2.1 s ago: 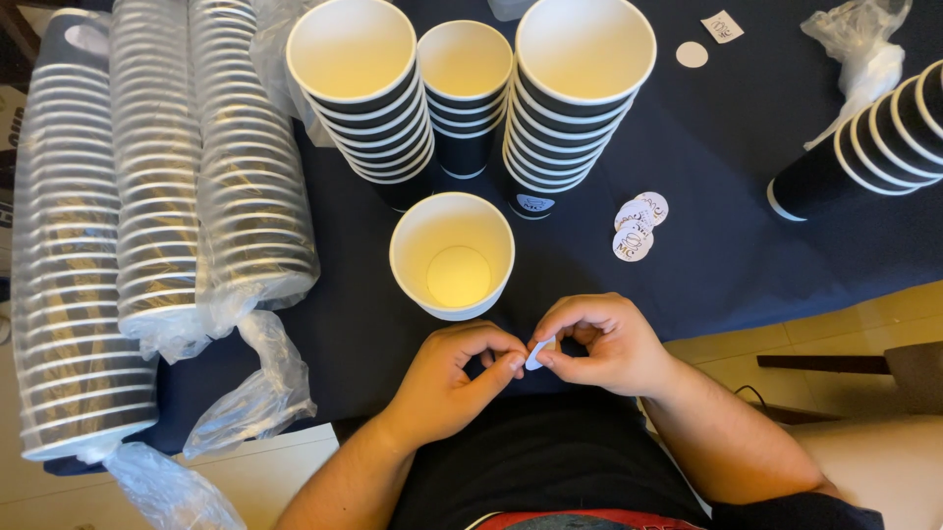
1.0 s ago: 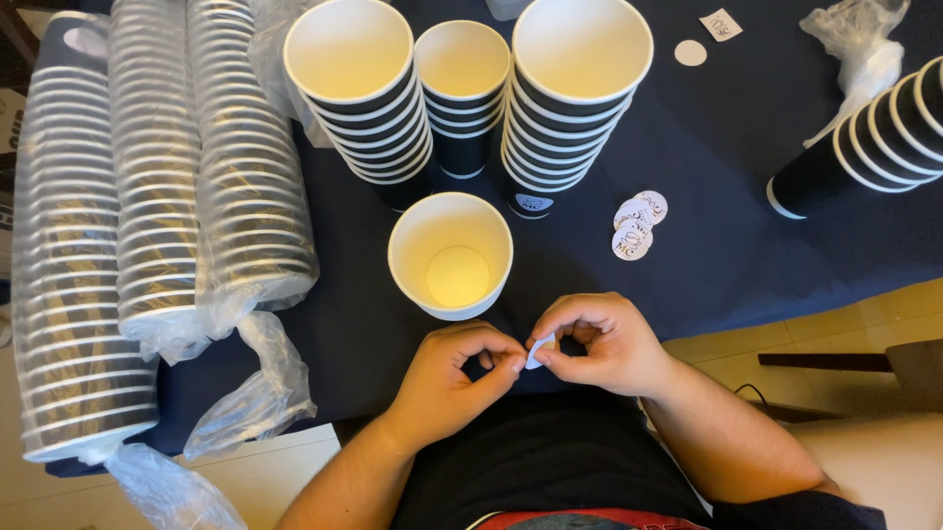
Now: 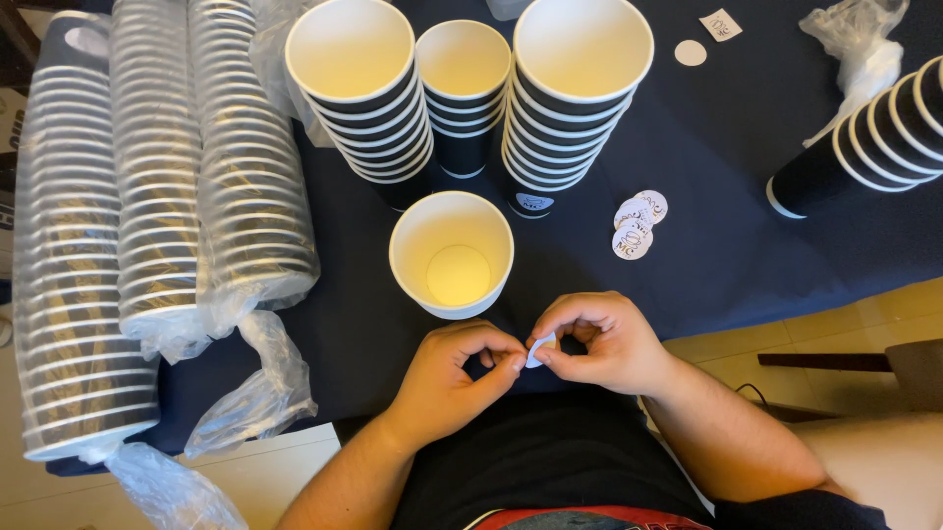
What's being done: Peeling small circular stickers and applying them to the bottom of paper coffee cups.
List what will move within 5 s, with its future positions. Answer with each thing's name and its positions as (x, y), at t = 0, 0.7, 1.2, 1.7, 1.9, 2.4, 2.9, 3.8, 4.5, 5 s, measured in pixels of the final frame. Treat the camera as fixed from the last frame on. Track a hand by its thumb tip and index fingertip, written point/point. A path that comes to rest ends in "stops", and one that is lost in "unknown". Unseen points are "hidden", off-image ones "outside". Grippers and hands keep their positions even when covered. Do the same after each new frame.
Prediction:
round white logo sticker: (539, 352) (541, 350) (542, 350) (542, 350) (542, 350) (543, 349) (544, 349) (531, 351) (532, 391) (533, 393)
left hand: (521, 359)/(528, 362) (523, 360)/(527, 363) (523, 361)/(529, 362) (523, 361)/(528, 362) (524, 362)/(530, 362) (524, 363)/(529, 363) (526, 363)/(530, 363) (523, 363)/(513, 360) (515, 394)/(521, 388) (518, 395)/(523, 386)
right hand: (537, 358)/(535, 339) (538, 359)/(536, 340) (537, 360)/(537, 341) (536, 360)/(538, 342) (536, 360)/(539, 342) (536, 360)/(538, 342) (535, 360)/(540, 344) (539, 358)/(556, 350) (539, 408)/(549, 404) (537, 409)/(551, 407)

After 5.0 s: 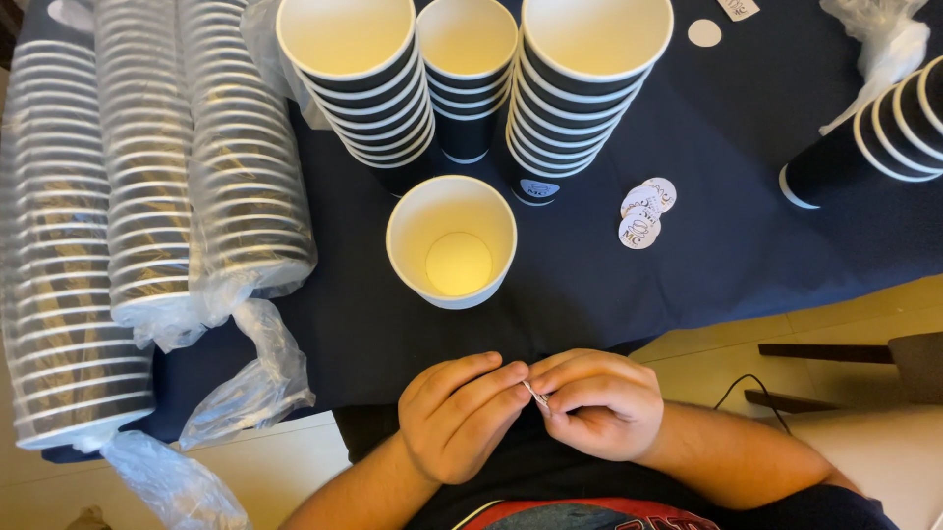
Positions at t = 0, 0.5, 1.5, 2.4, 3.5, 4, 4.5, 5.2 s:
left hand: (519, 396)/(524, 387) (514, 404)/(526, 387) (514, 388)/(523, 375) (512, 387)/(520, 379) (513, 384)/(517, 380) (511, 383)/(520, 377) (512, 393)/(521, 379) (515, 377)/(517, 371)
right hand: (538, 409)/(552, 408) (537, 403)/(550, 401) (533, 405)/(540, 397) (533, 401)/(543, 396) (532, 401)/(542, 395) (532, 389)/(545, 391) (531, 390)/(545, 392) (541, 397)/(543, 379)

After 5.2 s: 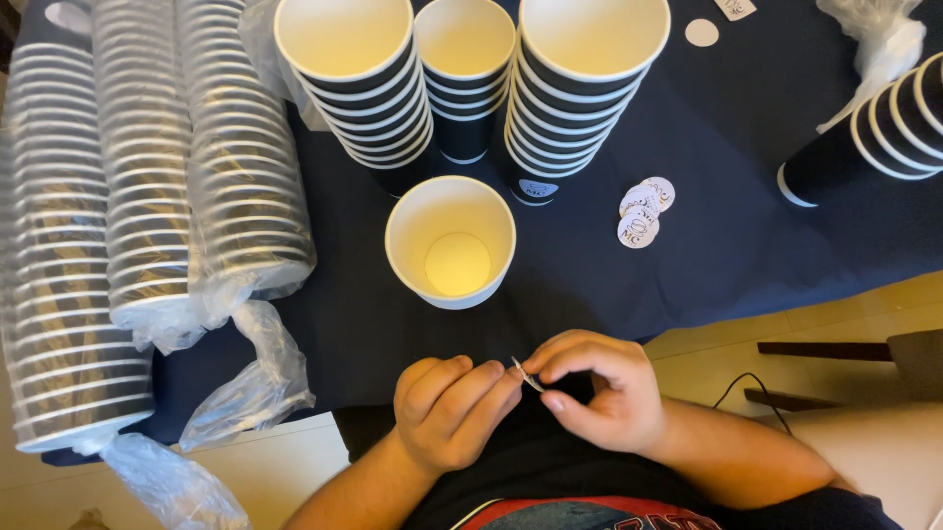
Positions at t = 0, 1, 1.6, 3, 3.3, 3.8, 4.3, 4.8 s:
round white logo sticker: (529, 377) (531, 386) (532, 389) (525, 399) (533, 405) (532, 370) (539, 373) (520, 384)
left hand: (515, 377)/(518, 371) (523, 379)/(531, 385) (525, 379)/(531, 385) (521, 384)/(509, 384) (524, 380)/(511, 382) (479, 381)/(486, 419) (474, 390)/(486, 417) (478, 373)/(474, 381)
right hand: (542, 397)/(543, 379) (538, 391)/(543, 369) (542, 394)/(544, 371) (539, 395)/(519, 371) (546, 389)/(538, 380) (551, 366)/(549, 356) (558, 374)/(564, 367) (548, 408)/(545, 401)

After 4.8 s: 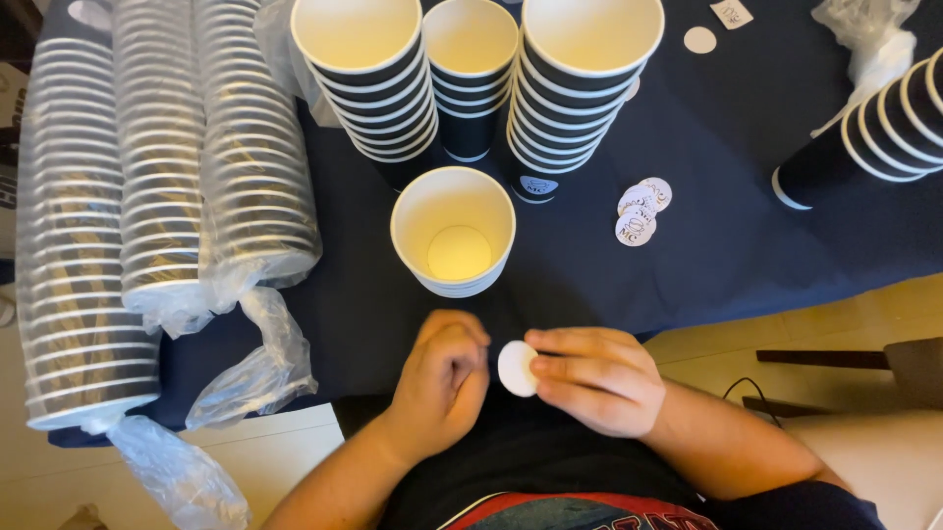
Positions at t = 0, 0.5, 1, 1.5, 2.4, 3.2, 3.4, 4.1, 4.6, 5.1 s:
round white logo sticker: (519, 368) (513, 328) (510, 324) (512, 329) (514, 343) (506, 360) (508, 369) (512, 411) (510, 398) (569, 422)
left hand: (478, 359)/(474, 365) (519, 365)/(509, 341) (503, 342)/(504, 340) (503, 344)/(503, 344) (504, 359)/(511, 347) (498, 375)/(511, 369) (500, 384)/(509, 380) (500, 418)/(511, 415) (490, 415)/(506, 412) (654, 493)/(671, 485)
right hand: (545, 391)/(542, 383) (505, 355)/(514, 336) (510, 344)/(513, 332) (516, 337)/(520, 343) (526, 348)/(511, 335) (527, 388)/(519, 362) (524, 395)/(516, 370) (524, 419)/(514, 394) (535, 419)/(512, 385) (463, 351)/(448, 435)

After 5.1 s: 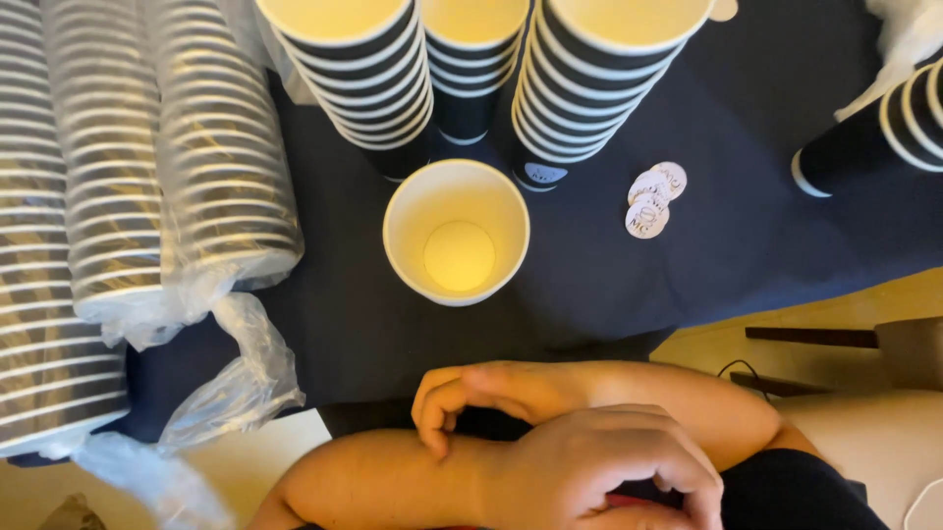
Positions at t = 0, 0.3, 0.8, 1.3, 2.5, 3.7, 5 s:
round white logo sticker: (589, 447) (640, 471) (515, 331) (517, 349) (514, 345) (515, 349) (540, 340)
left hand: outside/(705, 520) (608, 463)/(614, 454) (501, 331)/(495, 329) (507, 336)/(505, 339) (506, 349)/(506, 341) (503, 346)/(507, 338) (521, 352)/(519, 352)
right hand: (470, 370)/(452, 457) (523, 346)/(531, 383) (530, 345)/(521, 334) (517, 360)/(520, 348) (519, 363)/(524, 352) (519, 367)/(522, 353) (532, 350)/(526, 317)

